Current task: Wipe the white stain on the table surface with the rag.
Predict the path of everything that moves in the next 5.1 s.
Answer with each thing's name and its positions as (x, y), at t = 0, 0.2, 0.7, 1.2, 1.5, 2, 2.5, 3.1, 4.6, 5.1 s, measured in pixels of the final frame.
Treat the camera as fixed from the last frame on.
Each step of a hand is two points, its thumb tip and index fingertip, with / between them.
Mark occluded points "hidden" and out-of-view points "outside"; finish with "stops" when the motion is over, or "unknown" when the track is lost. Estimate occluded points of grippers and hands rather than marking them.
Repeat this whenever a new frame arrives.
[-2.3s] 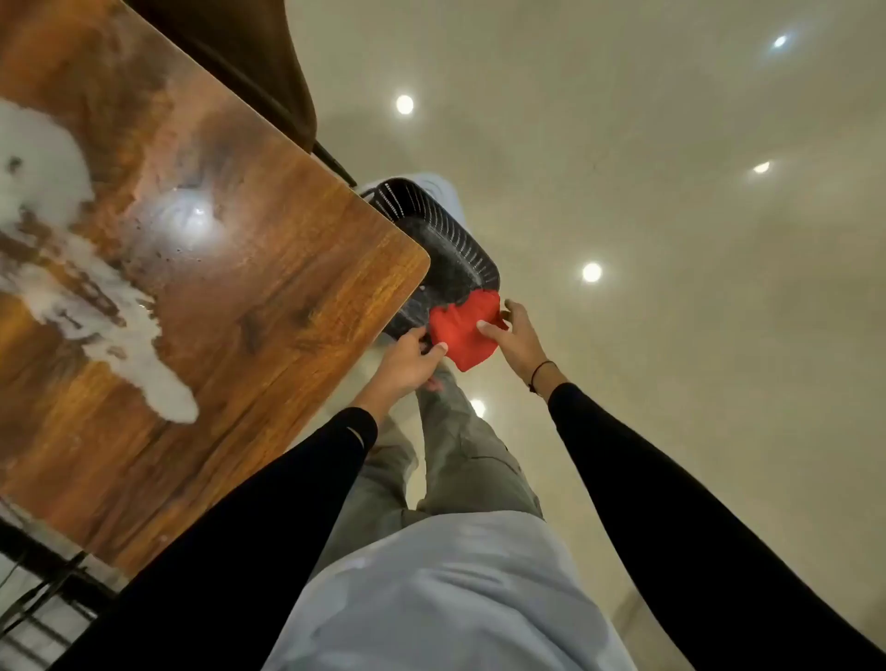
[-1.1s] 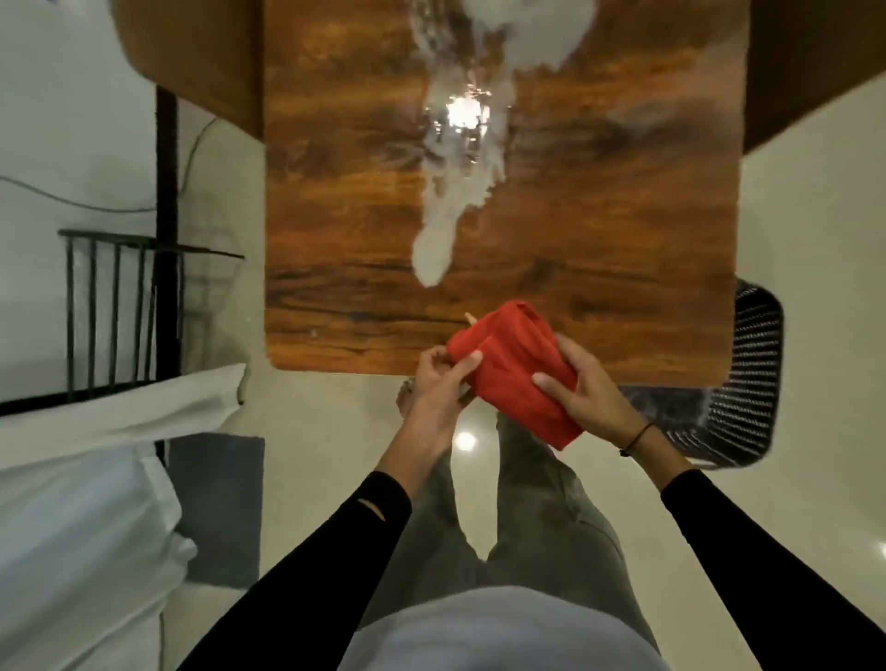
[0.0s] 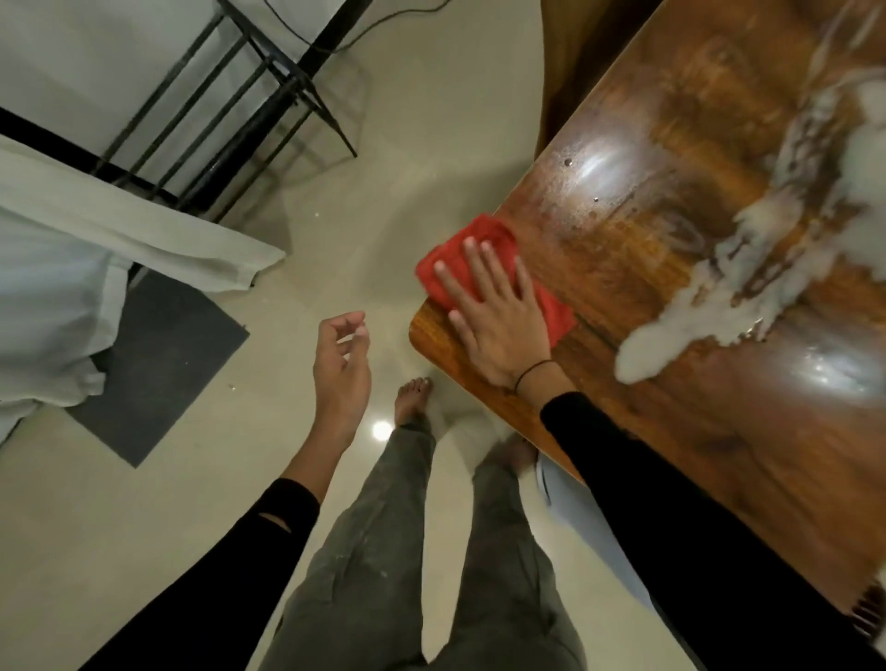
red cloth rag: (491, 286) (467, 339) (540, 270) (664, 268) (640, 353) (759, 327) (684, 496) (710, 411) (719, 461) (805, 454)
left hand: (359, 330)/(359, 318) (349, 313)/(355, 304) (409, 299)/(418, 290) (467, 314)/(476, 307) (497, 315)/(505, 309) (552, 343)/(555, 333) (636, 401)/(633, 388) (616, 391)/(614, 375) (689, 483)/(614, 375) (695, 486)/(611, 378)
right hand: (446, 307)/(444, 254) (434, 380)/(410, 334) (497, 281)/(504, 229) (624, 272)/(632, 224) (591, 364)/(604, 312) (718, 331)/(725, 284) (646, 536)/(640, 486) (669, 436)/(665, 385) (680, 489)/(665, 441) (757, 467)/(755, 416)

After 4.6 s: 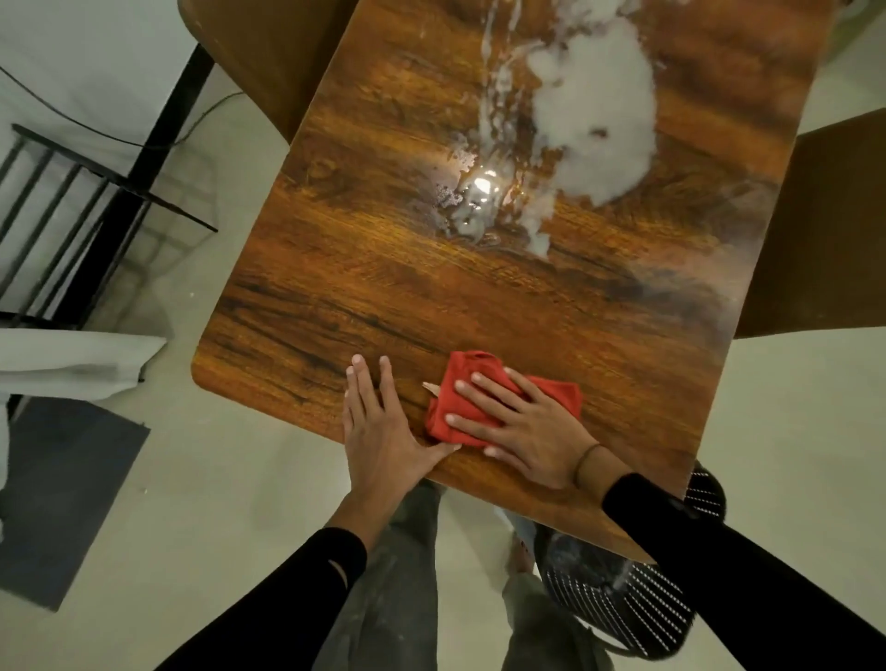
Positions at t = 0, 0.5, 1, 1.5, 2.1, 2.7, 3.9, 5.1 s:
red cloth rag: (500, 405) (565, 375) (641, 410) (648, 513) (658, 376) (681, 265) (611, 253) (547, 230)
left hand: (469, 434)/(377, 356) (475, 435)/(374, 360) (526, 503)/(478, 485) (516, 516)/(485, 500) (622, 453)/(574, 437) (659, 396)/(570, 425) (631, 345)/(514, 335) (605, 329)/(482, 354)
right hand: (475, 444)/(447, 403) (531, 400)/(515, 355) (622, 446)/(584, 413) (651, 552)/(608, 541) (649, 417)/(610, 392) (673, 301)/(632, 275) (615, 288)/(571, 276) (531, 257)/(496, 225)

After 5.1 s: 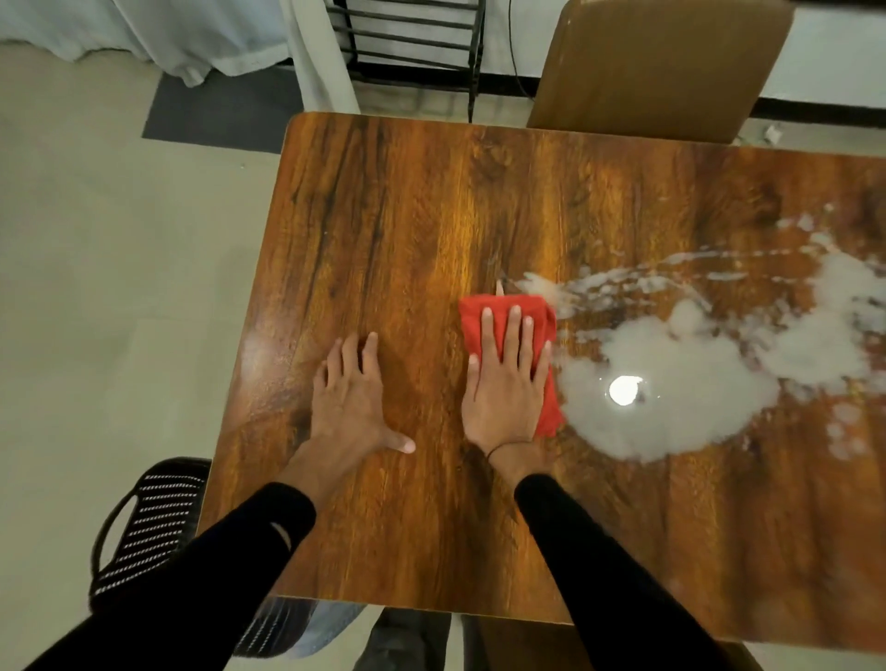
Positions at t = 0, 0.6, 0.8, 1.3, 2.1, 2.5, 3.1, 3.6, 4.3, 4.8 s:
red cloth rag: (511, 362) (526, 281) (562, 334) (520, 321) (543, 336) (636, 291) (570, 341) (565, 474) (583, 434) (685, 432)
left hand: (425, 450)/(365, 329) (422, 449)/(387, 310) (431, 426)/(411, 291) (443, 398)/(440, 271) (444, 401)/(443, 269) (443, 400)/(443, 269) (441, 400)/(441, 268) (443, 403)/(445, 271) (505, 392)/(512, 331) (553, 455)/(510, 340)
right hand: (478, 354)/(498, 310) (495, 271)/(512, 228) (529, 320)/(558, 282) (487, 319)/(498, 274) (510, 333)/(523, 286) (604, 275)/(630, 237) (524, 333)/(525, 290) (528, 502)/(502, 458) (535, 439)/(522, 391) (646, 410)/(645, 364)

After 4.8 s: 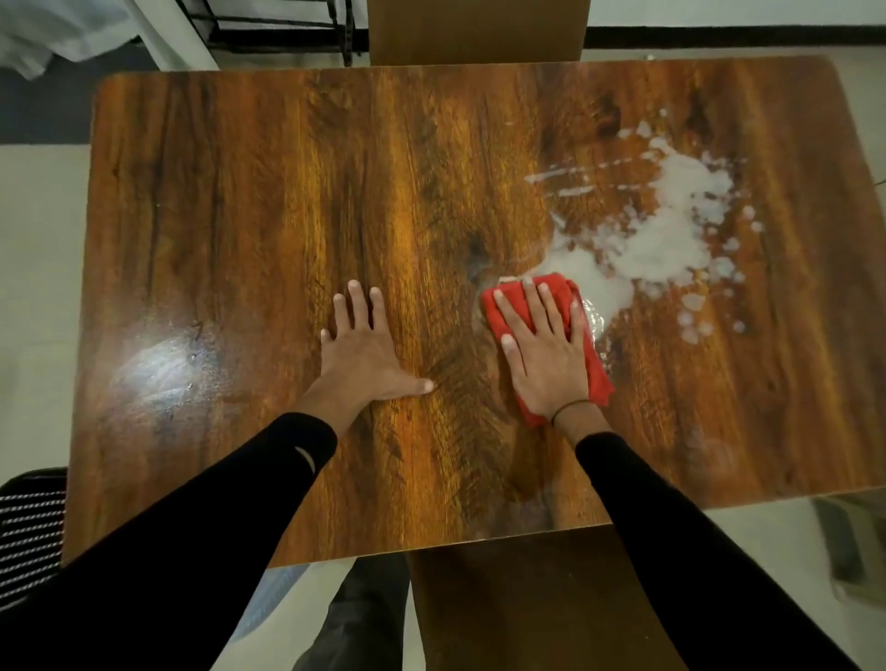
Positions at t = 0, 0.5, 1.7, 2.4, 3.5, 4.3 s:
red cloth rag: (545, 344) (496, 364) (505, 359) (522, 297) (556, 359) (555, 377)
left hand: (428, 391)/(370, 286) (416, 412)/(371, 287) (418, 411)/(368, 284) (417, 413)/(368, 282) (423, 417)/(372, 285) (420, 419)/(371, 288)
right hand: (508, 331)/(503, 287) (457, 370)/(442, 325) (463, 363)/(449, 319) (487, 270)/(504, 230) (513, 375)/(495, 328) (511, 389)/(492, 344)

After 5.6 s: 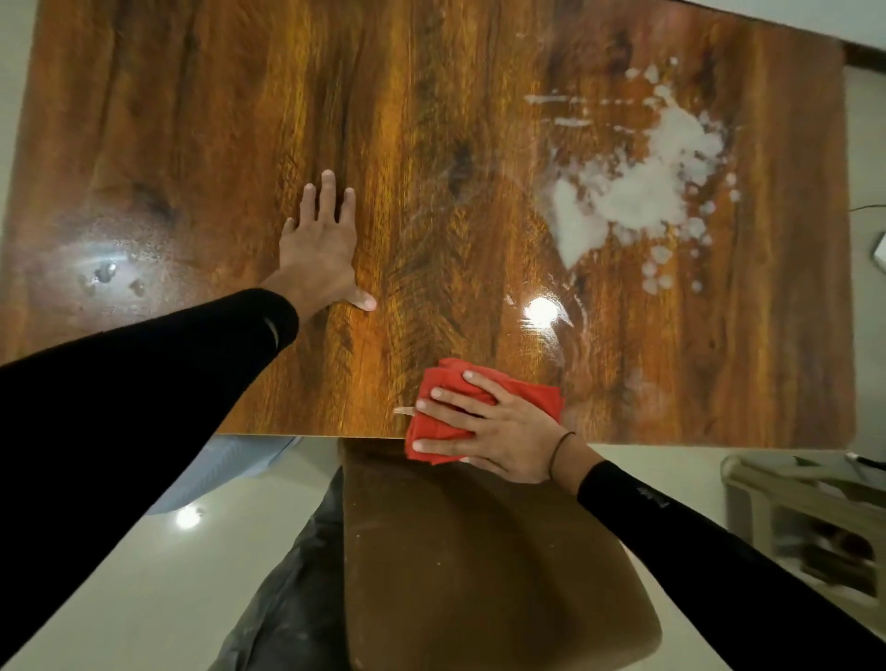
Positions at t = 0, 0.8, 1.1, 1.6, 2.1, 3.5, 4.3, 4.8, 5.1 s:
red cloth rag: (480, 412) (609, 396) (649, 337) (675, 392) (649, 337) (810, 322) (842, 347) (809, 393) (847, 369)
left hand: (376, 310)/(344, 182) (514, 338)/(478, 257) (514, 366)/(476, 257) (519, 366)/(481, 256) (515, 365)/(483, 259) (638, 391)/(575, 287) (724, 411)/(711, 308) stops
right hand: (457, 455)/(416, 429) (574, 428)/(551, 387) (609, 329)/(609, 283) (634, 397)/(623, 351) (610, 333)/(604, 286) (780, 308)/(776, 267) (808, 334)/(806, 293) (770, 396)/(765, 352) (820, 348)/(833, 311)

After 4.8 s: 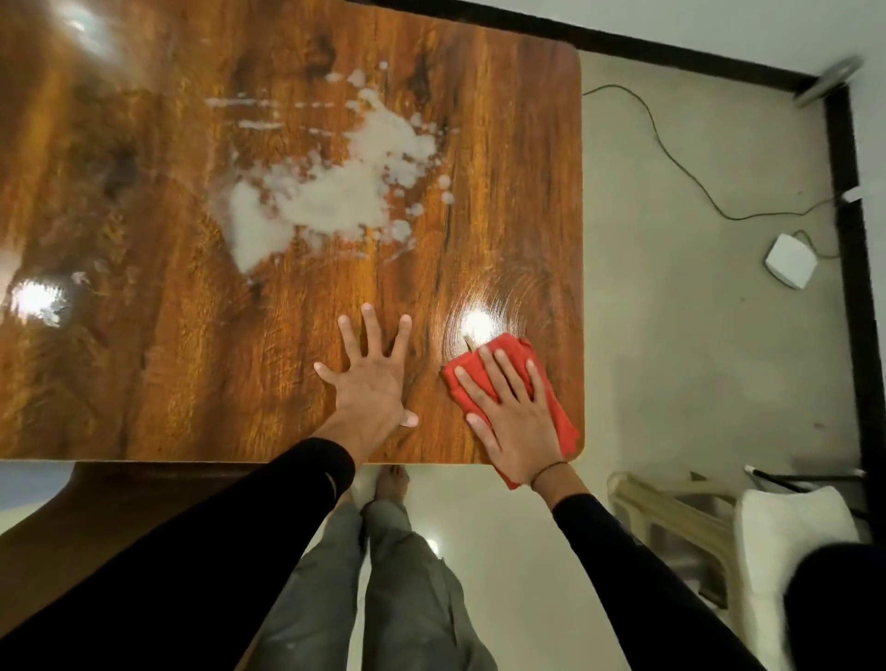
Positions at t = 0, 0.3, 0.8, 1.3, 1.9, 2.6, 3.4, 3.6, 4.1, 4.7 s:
red cloth rag: (508, 404) (554, 377) (508, 316) (528, 233) (479, 306) (465, 241) (487, 146) (407, 68) (423, 116) (356, 144)
left hand: (418, 424)/(403, 314) (419, 423)/(402, 314) (414, 428)/(403, 314) (421, 420)/(401, 312) (410, 417)/(369, 312) (450, 345)/(360, 366) (446, 303)/(352, 363) (443, 303)/(345, 352) (407, 275)/(276, 289) (411, 273)/(275, 287)
right hand: (471, 408)/(467, 361) (527, 355)/(543, 316) (478, 345)/(447, 311) (496, 246)/(470, 213) (438, 294)/(442, 252) (452, 278)/(409, 268) (454, 151)/(434, 119) (376, 61)/(359, 32) (404, 135)/(362, 126) (340, 174)/(292, 162)

